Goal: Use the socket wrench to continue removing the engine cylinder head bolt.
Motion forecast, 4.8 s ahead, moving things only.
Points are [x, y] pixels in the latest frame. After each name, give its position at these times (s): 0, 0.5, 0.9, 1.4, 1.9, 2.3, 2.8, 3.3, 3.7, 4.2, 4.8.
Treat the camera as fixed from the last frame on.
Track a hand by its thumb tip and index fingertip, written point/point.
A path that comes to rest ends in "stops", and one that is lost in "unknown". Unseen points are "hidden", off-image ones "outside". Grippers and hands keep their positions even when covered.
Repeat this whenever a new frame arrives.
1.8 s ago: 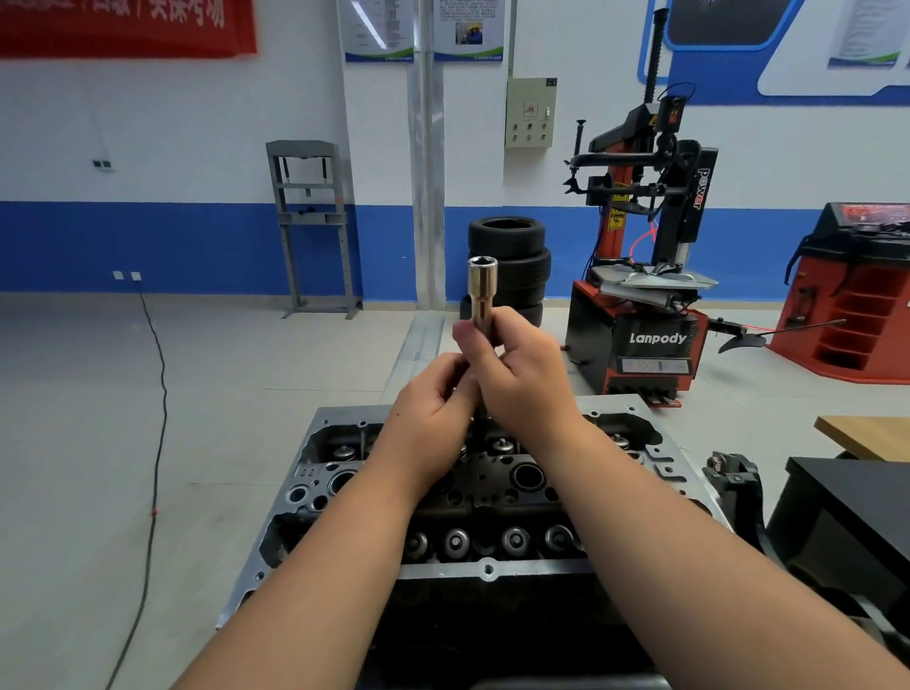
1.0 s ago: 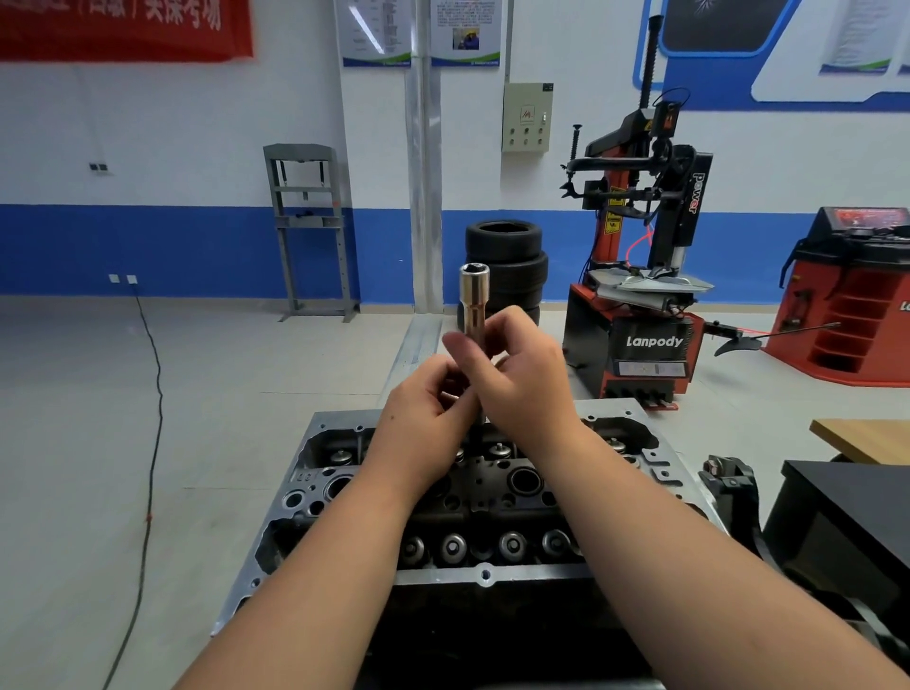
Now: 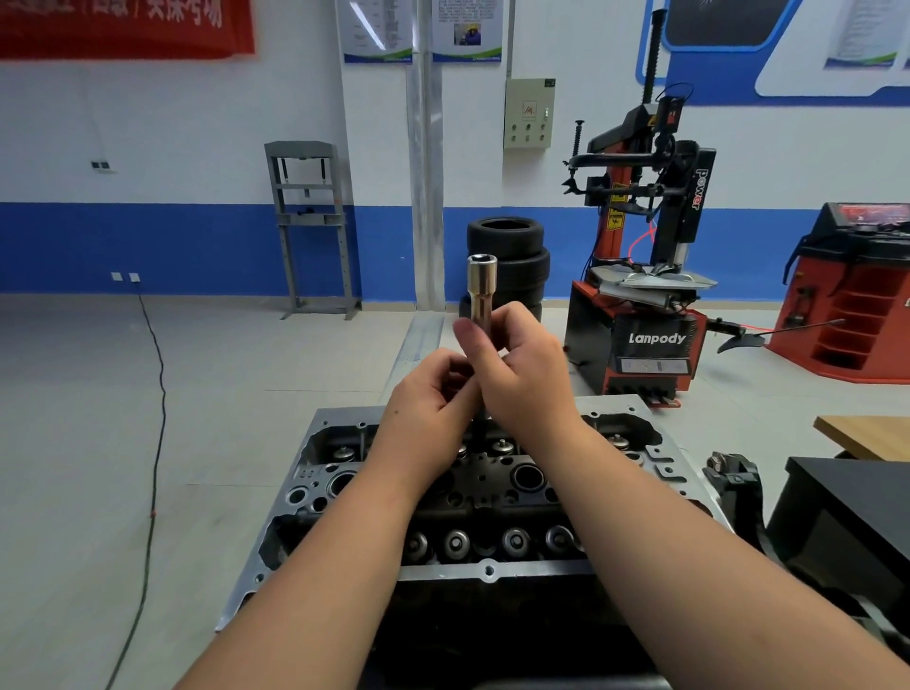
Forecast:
right hand: [456, 322]/[473, 339] [456, 323]/[464, 337] [454, 322]/[472, 326] [453, 323]/[464, 332] [461, 321]/[458, 331] [460, 318]/[461, 334] [468, 315]/[455, 325] [474, 311]/[449, 327] [471, 318]/[458, 325] [476, 315]/[457, 322] [453, 324]/[465, 324]

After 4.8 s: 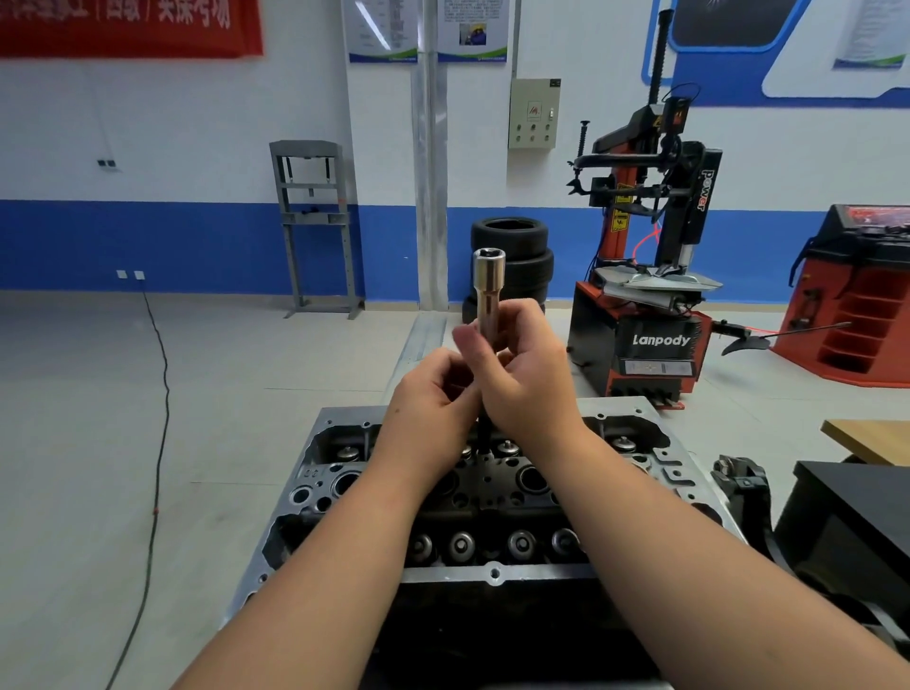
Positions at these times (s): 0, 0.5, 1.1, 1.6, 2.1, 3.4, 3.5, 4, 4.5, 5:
chrome socket wrench extension bar: [488, 310] [469, 310] [484, 305] [480, 307] [479, 306] [486, 309] [483, 309] [479, 305] [484, 302] [485, 299]
right hand: [460, 323]/[471, 323] [450, 327]/[473, 323] [472, 319]/[466, 333] [470, 321]/[468, 329] [468, 320]/[465, 342] [453, 327]/[467, 332] [459, 325]/[466, 341] [466, 320]/[459, 336] [478, 317]/[458, 336] [484, 312]/[459, 325]

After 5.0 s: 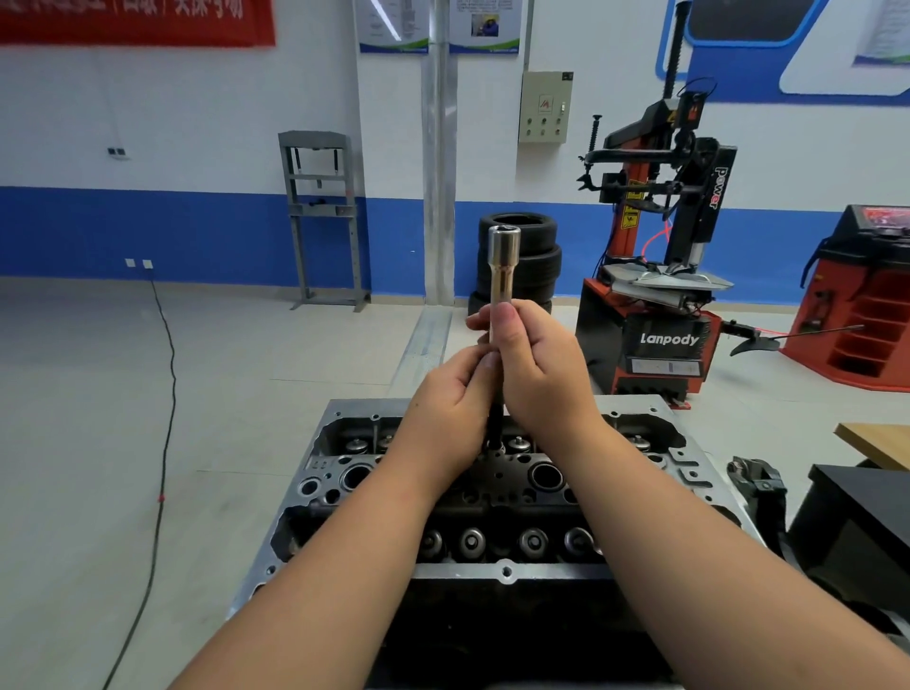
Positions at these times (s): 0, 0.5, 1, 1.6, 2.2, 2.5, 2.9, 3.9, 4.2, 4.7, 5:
right hand: [500, 305]/[473, 317] [488, 306]/[477, 312] [471, 316]/[475, 312] [474, 314]/[474, 323] [488, 310]/[468, 320] [480, 309]/[472, 322] [484, 311]/[474, 320] [493, 302]/[472, 310] [484, 306]/[475, 316] [500, 296]/[473, 311] [483, 308]/[486, 317]

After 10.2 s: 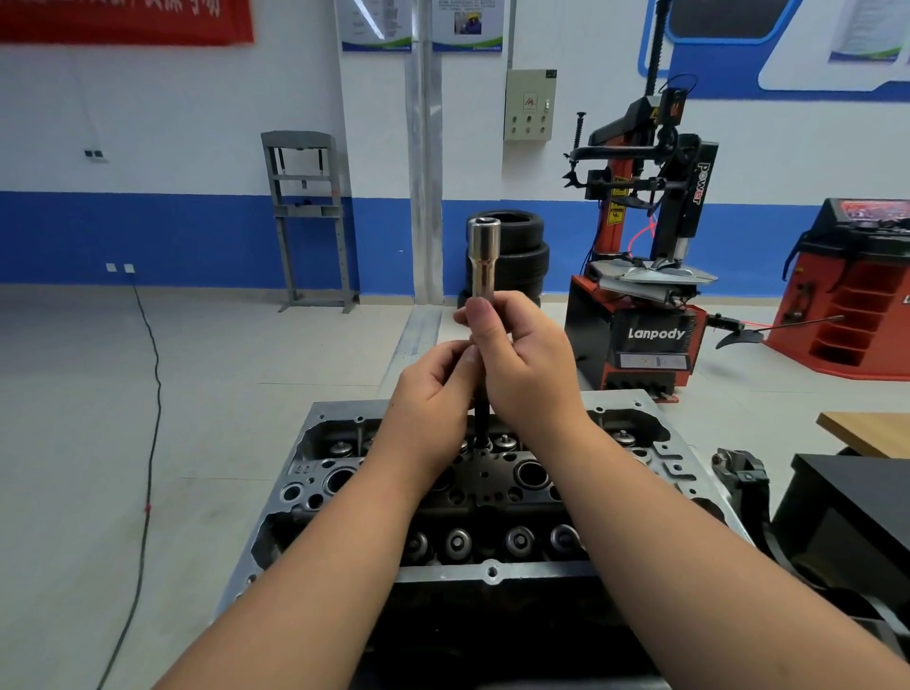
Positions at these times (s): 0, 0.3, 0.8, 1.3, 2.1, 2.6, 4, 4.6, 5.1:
left hand: [477, 339]/[502, 350] [491, 353]/[488, 358] [486, 343]/[500, 352] [482, 336]/[503, 353] [491, 353]/[491, 360] [486, 346]/[490, 356] stops

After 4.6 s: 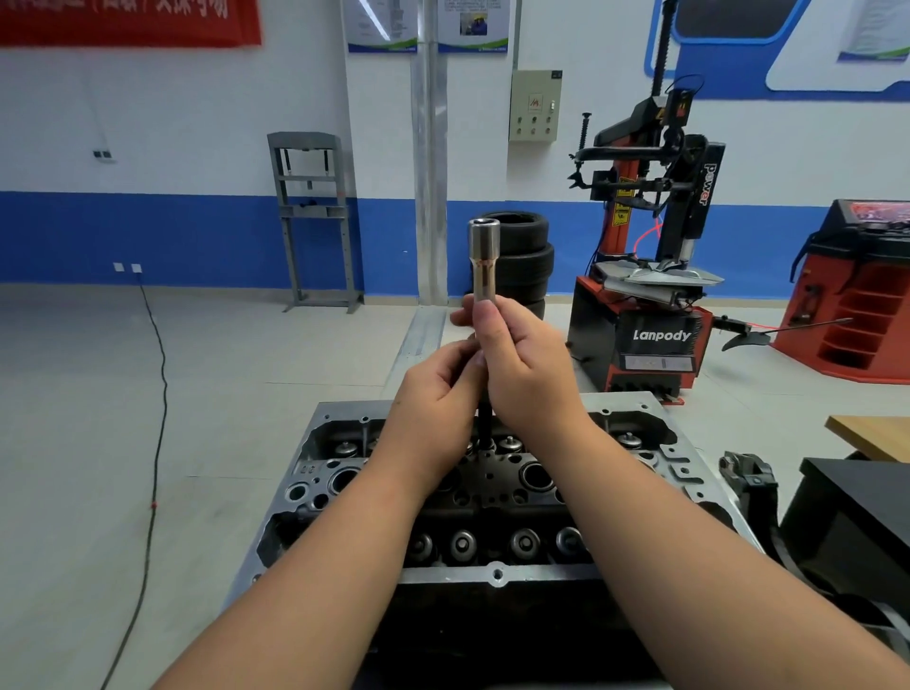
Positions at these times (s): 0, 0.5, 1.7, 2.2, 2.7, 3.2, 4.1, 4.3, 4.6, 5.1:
chrome socket wrench extension bar: [483, 289] [489, 288] [489, 289] [494, 289] [485, 291] [494, 287] [487, 288] [483, 290] [491, 292] [471, 303]
right hand: [481, 300]/[454, 313] [487, 299]/[467, 311] [481, 301]/[469, 314] [483, 300]/[468, 321] [478, 301]/[459, 322] [485, 298]/[463, 314] [484, 297]/[463, 307] [475, 303]/[474, 311] [465, 306]/[467, 309] [498, 292]/[457, 316]

